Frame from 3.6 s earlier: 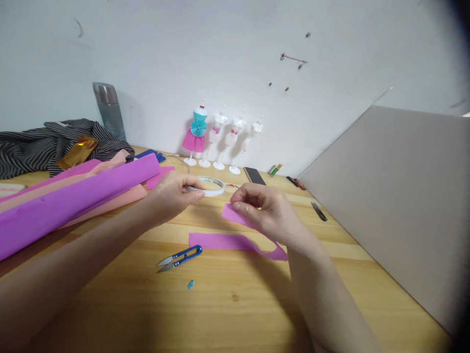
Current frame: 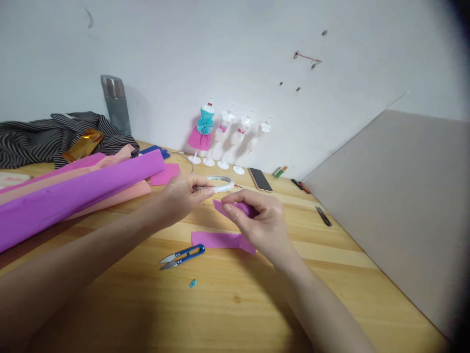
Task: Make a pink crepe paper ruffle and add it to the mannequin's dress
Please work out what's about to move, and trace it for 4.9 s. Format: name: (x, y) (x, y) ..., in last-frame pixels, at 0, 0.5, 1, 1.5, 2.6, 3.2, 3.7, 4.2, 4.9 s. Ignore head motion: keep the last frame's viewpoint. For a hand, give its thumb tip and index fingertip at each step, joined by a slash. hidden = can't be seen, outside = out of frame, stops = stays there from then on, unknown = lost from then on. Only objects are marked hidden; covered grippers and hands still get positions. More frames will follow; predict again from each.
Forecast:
white double-sided tape roll: (217, 184) (217, 184) (216, 184) (215, 184) (199, 181) (209, 176) (215, 172) (216, 173) (219, 175)
pink crepe paper strip: (239, 237) (244, 236) (238, 236) (236, 237) (234, 227) (238, 201) (241, 194) (233, 200) (244, 198)
left hand: (214, 192)/(219, 196) (216, 194)/(222, 198) (219, 195)/(224, 198) (216, 200)/(220, 202) (202, 187)/(204, 191) (211, 185)/(211, 191) (213, 182)/(216, 186) (214, 184)/(218, 189) (219, 186)/(221, 194)
right hand: (225, 204)/(221, 210) (228, 195)/(230, 205) (227, 194)/(231, 204) (226, 194)/(229, 201) (218, 196)/(227, 202) (230, 191)/(232, 199) (231, 187)/(231, 195) (227, 190)/(228, 198) (231, 190)/(237, 199)

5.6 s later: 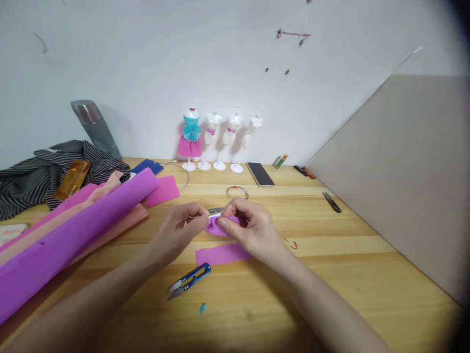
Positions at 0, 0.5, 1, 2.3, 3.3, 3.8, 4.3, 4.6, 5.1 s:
white double-sided tape roll: (209, 213) (211, 219) (193, 231) (189, 221) (204, 212) (204, 212) (204, 211) stops
pink crepe paper strip: (226, 229) (226, 233) (223, 222) (210, 225) (220, 230) (222, 232) (224, 229) stops
left hand: (207, 217)/(207, 232) (219, 224)/(206, 233) (211, 220)/(203, 229) (200, 215)/(193, 222) (202, 222)/(196, 230) (204, 222)/(198, 230) (202, 221)/(198, 229) (204, 221)/(199, 230) (207, 222)/(198, 232)
right hand: (219, 218)/(227, 225) (218, 221)/(226, 227) (216, 219)/(220, 216) (217, 225)/(213, 236) (213, 227)/(221, 232) (213, 228)/(211, 236) (214, 223)/(219, 230) (216, 222)/(222, 231) (218, 220)/(225, 227)

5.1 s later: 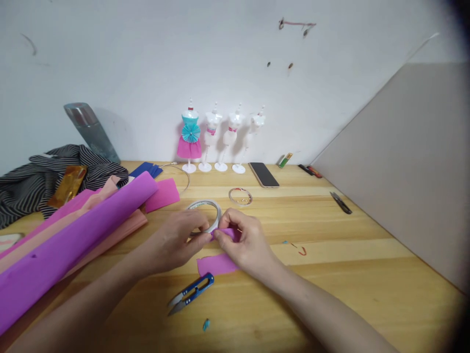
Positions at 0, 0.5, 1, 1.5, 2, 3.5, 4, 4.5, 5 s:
white double-sided tape roll: (203, 216) (207, 224) (209, 219) (206, 219) (203, 210) (211, 203) (210, 202) (213, 200) (208, 211)
pink crepe paper strip: (226, 236) (224, 232) (224, 231) (224, 231) (227, 235) (237, 242) (237, 241) (238, 240) (228, 242)
left hand: (208, 232)/(198, 243) (211, 222)/(201, 240) (211, 225)/(206, 237) (208, 225)/(201, 236) (207, 222)/(203, 231) (198, 209)/(199, 199) (214, 220)/(211, 231) (212, 233)/(198, 245) (206, 225)/(215, 218)
right hand: (220, 230)/(228, 238) (217, 225)/(228, 231) (219, 224)/(228, 233) (216, 226)/(226, 235) (219, 228)/(220, 239) (216, 215)/(219, 216) (219, 212)/(220, 212) (220, 209)/(222, 211) (210, 223)/(214, 221)

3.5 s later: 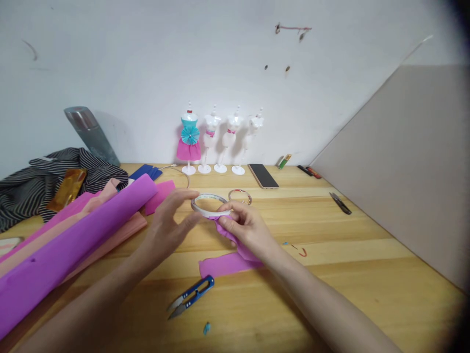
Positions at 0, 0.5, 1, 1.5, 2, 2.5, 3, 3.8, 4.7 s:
white double-sided tape roll: (211, 205) (209, 204) (212, 202) (208, 213) (208, 222) (204, 223) stops
pink crepe paper strip: (236, 244) (237, 243) (238, 242) (228, 244) (218, 238) (220, 242) (223, 249) stops
left hand: (198, 211)/(198, 201) (213, 222)/(211, 233) (212, 235)/(198, 247) (206, 227)/(215, 220) (210, 229)/(202, 244) (210, 240)/(197, 249) (210, 239)/(204, 252) (209, 240)/(204, 252) (208, 237)/(199, 250)
right hand: (216, 217)/(219, 218) (219, 214)/(220, 214) (220, 211)/(221, 213) (210, 225)/(214, 223) (209, 239)/(204, 218) (214, 234)/(228, 237) (217, 238)/(221, 245) (216, 237)/(223, 243) (221, 238)/(230, 242)

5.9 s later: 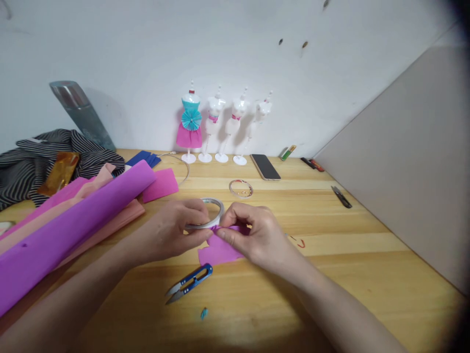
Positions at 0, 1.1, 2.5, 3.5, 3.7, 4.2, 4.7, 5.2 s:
white double-sided tape roll: (205, 213) (210, 205) (212, 192) (213, 190) (213, 192) (212, 200) (208, 214) (209, 215)
pink crepe paper strip: (224, 243) (229, 237) (240, 229) (240, 226) (240, 227) (237, 235) (227, 239) (226, 229)
left hand: (209, 228)/(196, 242) (210, 219)/(214, 213) (212, 213)/(212, 216) (210, 215)/(212, 219) (212, 210)/(211, 216) (211, 215)/(208, 195) (211, 227)/(206, 234) (213, 223)/(206, 235)
right hand: (217, 229)/(229, 237) (215, 222)/(220, 224) (221, 204)/(225, 208) (222, 202)/(227, 208) (221, 202)/(227, 207) (216, 213)/(222, 215) (217, 224)/(217, 228) (219, 232)/(209, 212)

